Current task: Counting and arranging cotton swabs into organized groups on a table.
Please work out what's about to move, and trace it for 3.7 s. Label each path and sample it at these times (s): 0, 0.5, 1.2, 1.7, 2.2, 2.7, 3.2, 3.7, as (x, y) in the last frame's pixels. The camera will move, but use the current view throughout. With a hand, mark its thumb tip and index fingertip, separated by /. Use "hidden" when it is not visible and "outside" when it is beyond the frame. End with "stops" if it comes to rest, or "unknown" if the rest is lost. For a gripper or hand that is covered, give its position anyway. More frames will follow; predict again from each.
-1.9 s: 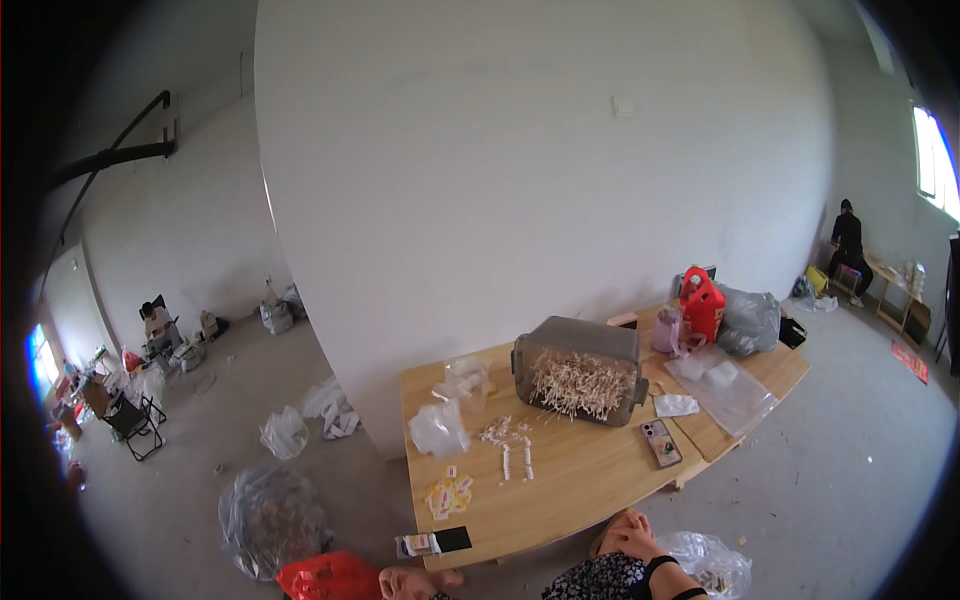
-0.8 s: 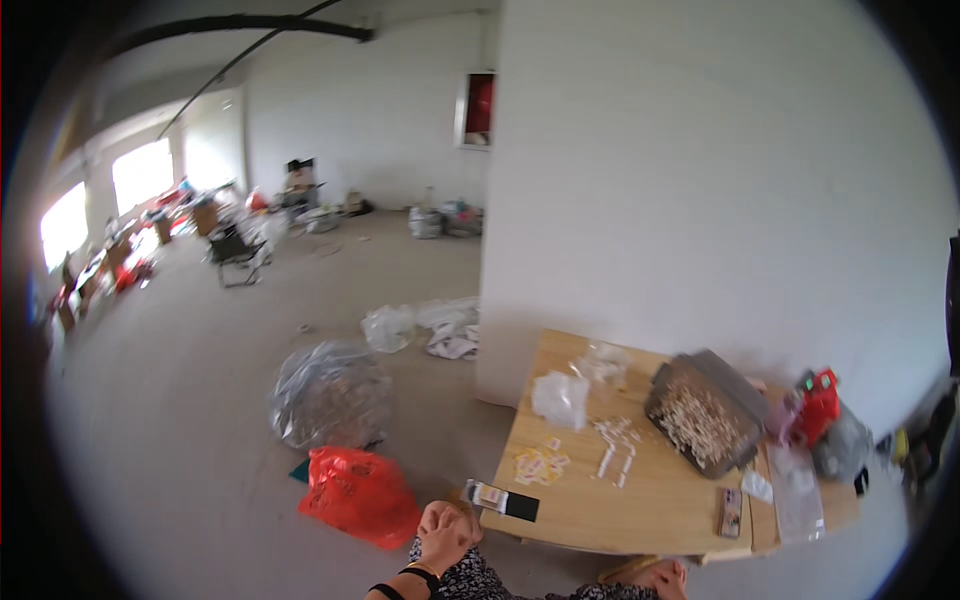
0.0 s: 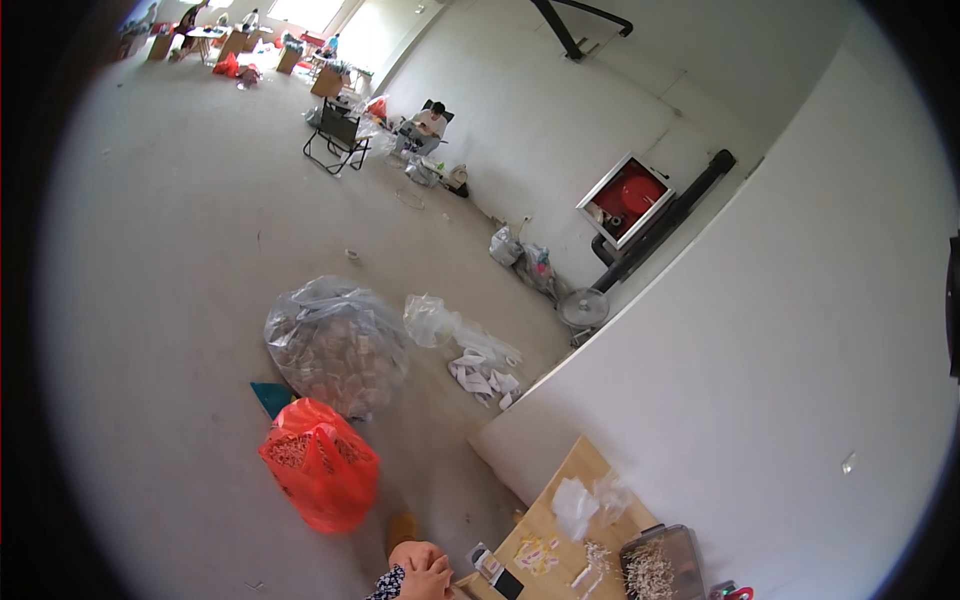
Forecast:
left hand: (454, 591)/(451, 574) (454, 590)/(452, 576) (451, 588)/(450, 577) (446, 588)/(447, 578) (442, 587)/(444, 576) (434, 584)/(438, 576) (424, 582)/(427, 568) (447, 583)/(449, 575)

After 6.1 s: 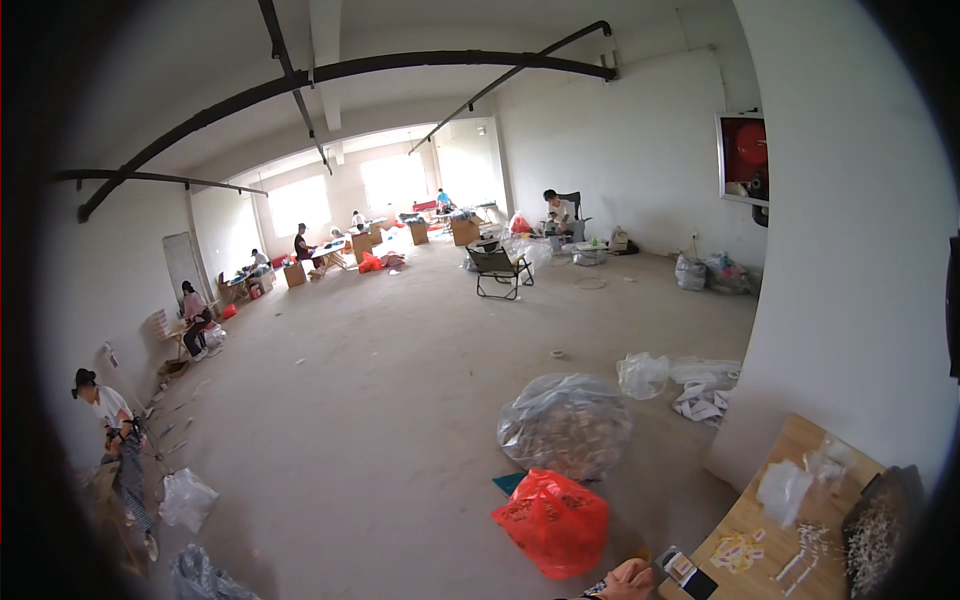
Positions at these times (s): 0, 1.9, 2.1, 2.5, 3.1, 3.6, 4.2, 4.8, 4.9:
left hand: (645, 573)/(646, 571) (646, 572)/(665, 578) (663, 580)/(672, 583) outside outside outside outside outside outside
right hand: outside outside (751, 599)/(750, 596) (746, 571)/(744, 569) (751, 541)/(748, 539) outside (762, 590)/(765, 587) (777, 583)/(779, 582) (780, 579)/(782, 577)

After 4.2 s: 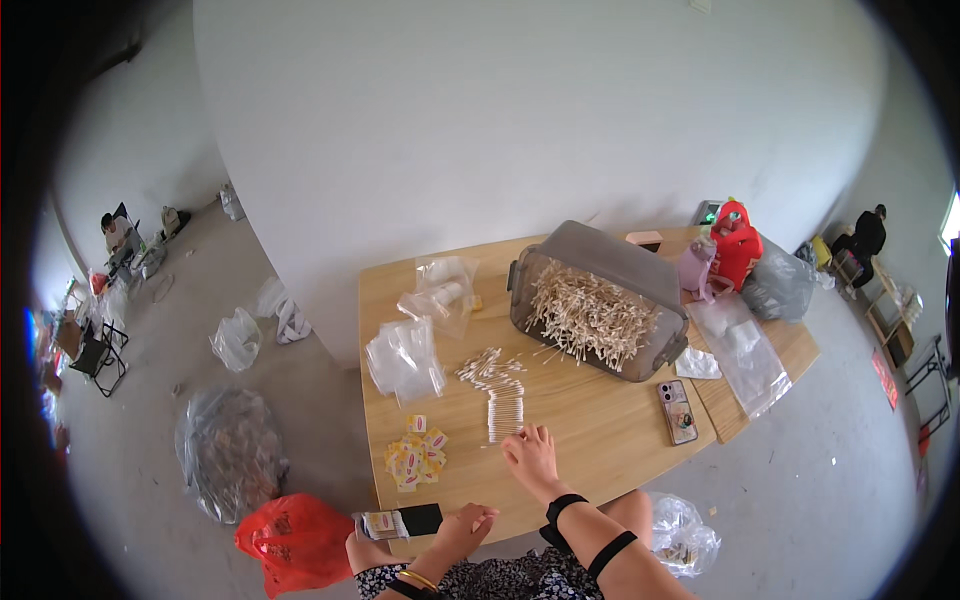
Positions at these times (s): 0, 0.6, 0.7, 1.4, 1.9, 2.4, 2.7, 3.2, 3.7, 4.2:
first row of cotton swabs: (506, 430) (503, 433) (504, 434) (501, 449) (511, 449) (503, 453) (507, 454) (433, 515) (415, 519) (409, 522)
left hand: (492, 519)/(494, 513) (492, 524)/(497, 522) (494, 524)/(499, 523) (506, 493)/(496, 465) (516, 474)/(490, 437) (518, 473)/(483, 437) (470, 481)/(442, 448) (359, 510)/(357, 506) (372, 502)/(394, 513) (369, 505)/(376, 518)
right hand: (508, 452)/(506, 447) (515, 435)/(516, 433) (514, 429)/(513, 426) (514, 442)/(508, 441) (523, 475)/(536, 435) (500, 477)/(515, 434) (497, 479)/(515, 434) (442, 529)/(441, 492) (424, 538)/(427, 499) (412, 548)/(420, 503)

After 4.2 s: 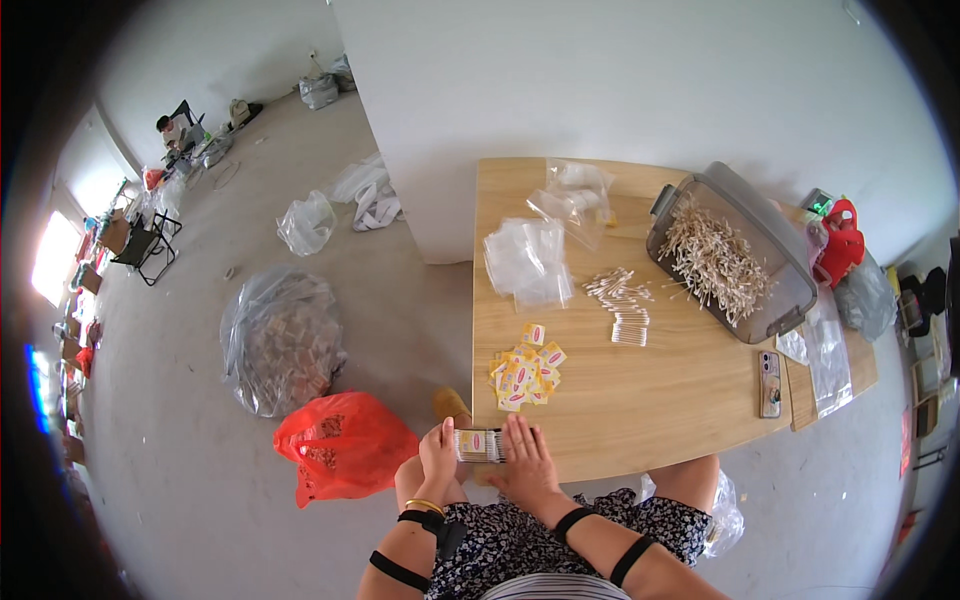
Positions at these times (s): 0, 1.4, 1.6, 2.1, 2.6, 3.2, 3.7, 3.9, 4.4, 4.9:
second row of cotton swabs: (629, 333) (616, 350) (619, 348) (627, 354) (612, 359) (580, 407) (517, 443) (511, 443) stops
left hand: (449, 418)/(450, 433) (596, 432)/(595, 421) (603, 421)/(599, 400) (621, 375)/(616, 338) (614, 377)/(590, 337) (519, 436)/(494, 399) (451, 420)/(447, 426) (447, 417)/(455, 431) (446, 418)/(463, 435) (439, 421)/(449, 430)
right hand: (487, 473)/(510, 424) (626, 348)/(620, 332) (629, 341)/(622, 325) (646, 367)/(648, 341) (602, 381)/(622, 340) (569, 432)/(588, 384) (518, 463)/(533, 421) (508, 462)/(522, 421) (505, 464)/(522, 420) (496, 465)/(522, 418)

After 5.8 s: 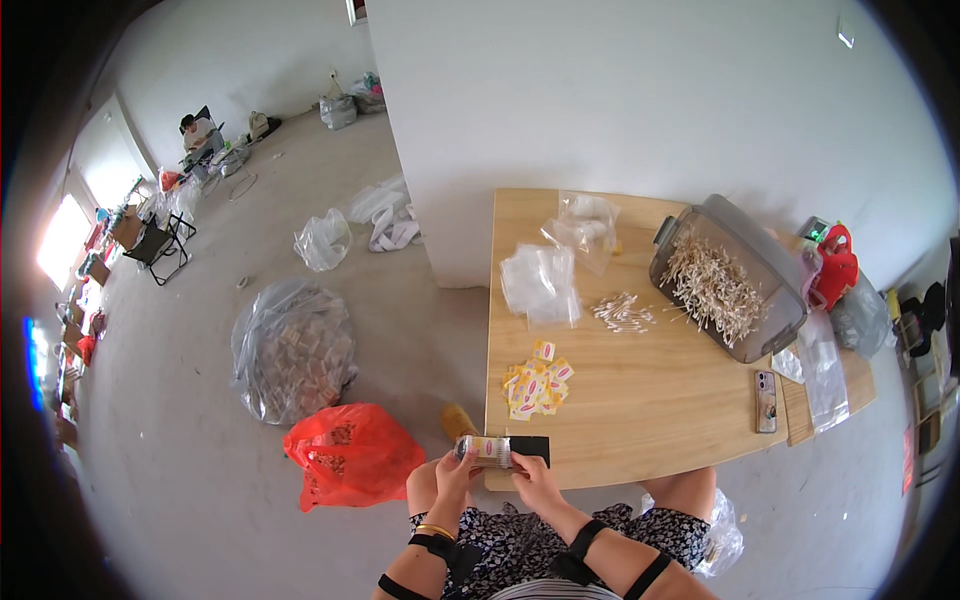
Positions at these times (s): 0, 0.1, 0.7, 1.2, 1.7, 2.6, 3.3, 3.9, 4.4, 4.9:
small clear packet with yellow label: (485, 450) (481, 450) (482, 448) (481, 447) (479, 448) (442, 446) (603, 489) (633, 494) (626, 494) (625, 488)
left hand: (469, 447)/(474, 447) (472, 447)/(472, 445) (479, 446)/(474, 443) (470, 436)/(471, 438) (472, 440)/(471, 443) (437, 457)/(446, 441) (604, 481)/(592, 480) (629, 483)/(623, 474) (620, 475)/(618, 467) (621, 469)/(619, 466)
right hand: (512, 475)/(514, 452) (511, 469)/(510, 450) (513, 460)/(505, 449) (511, 439)/(503, 428) (508, 451)/(502, 446) (474, 448)/(474, 443) (620, 484)/(616, 475) (653, 494)/(649, 481) (656, 481)/(655, 473) (648, 470)/(645, 461)

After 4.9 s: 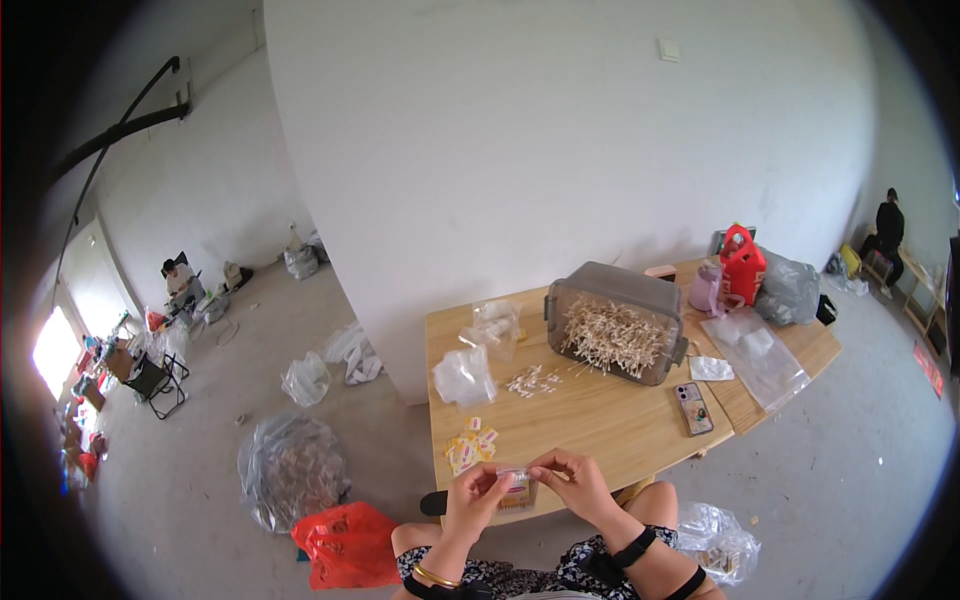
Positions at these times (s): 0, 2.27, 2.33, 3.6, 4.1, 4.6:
small clear packet with yellow label: (513, 487) (536, 501) (530, 499) (526, 513) (522, 507) (527, 481)
left hand: (505, 474)/(507, 473) (520, 496)/(521, 494) (519, 495)/(521, 493) (527, 503)/(516, 506) (528, 500)/(518, 503) (515, 490)/(516, 484)
right hand: (531, 473)/(531, 469) (530, 484)/(539, 485) (531, 485)/(537, 487) (529, 508)/(546, 505) (526, 492)/(534, 487) (549, 492)/(552, 489)

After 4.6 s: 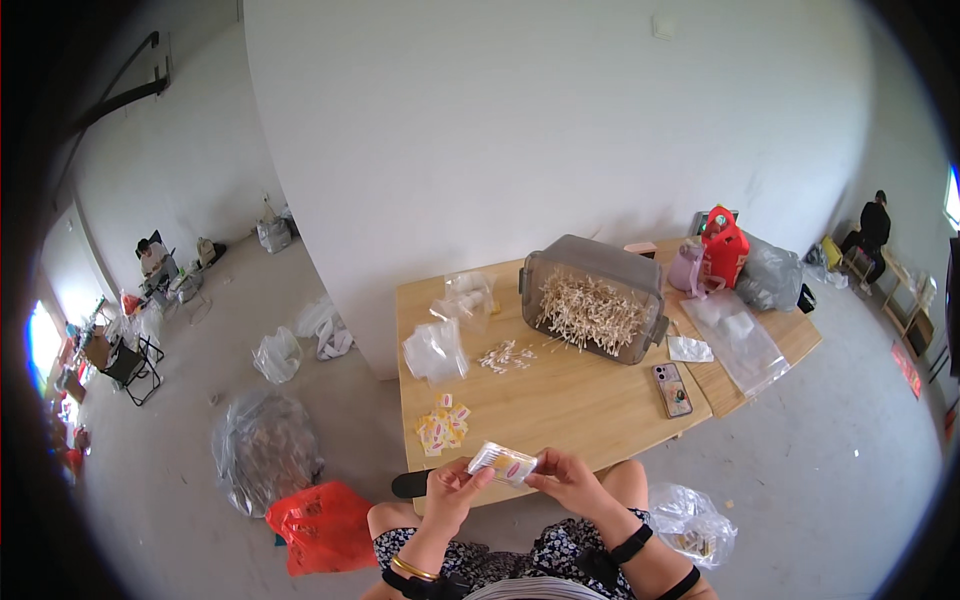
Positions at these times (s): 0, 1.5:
small clear packet with yellow label: (502, 463) (512, 487)
left hand: (490, 474)/(492, 467) (514, 487)/(498, 479)

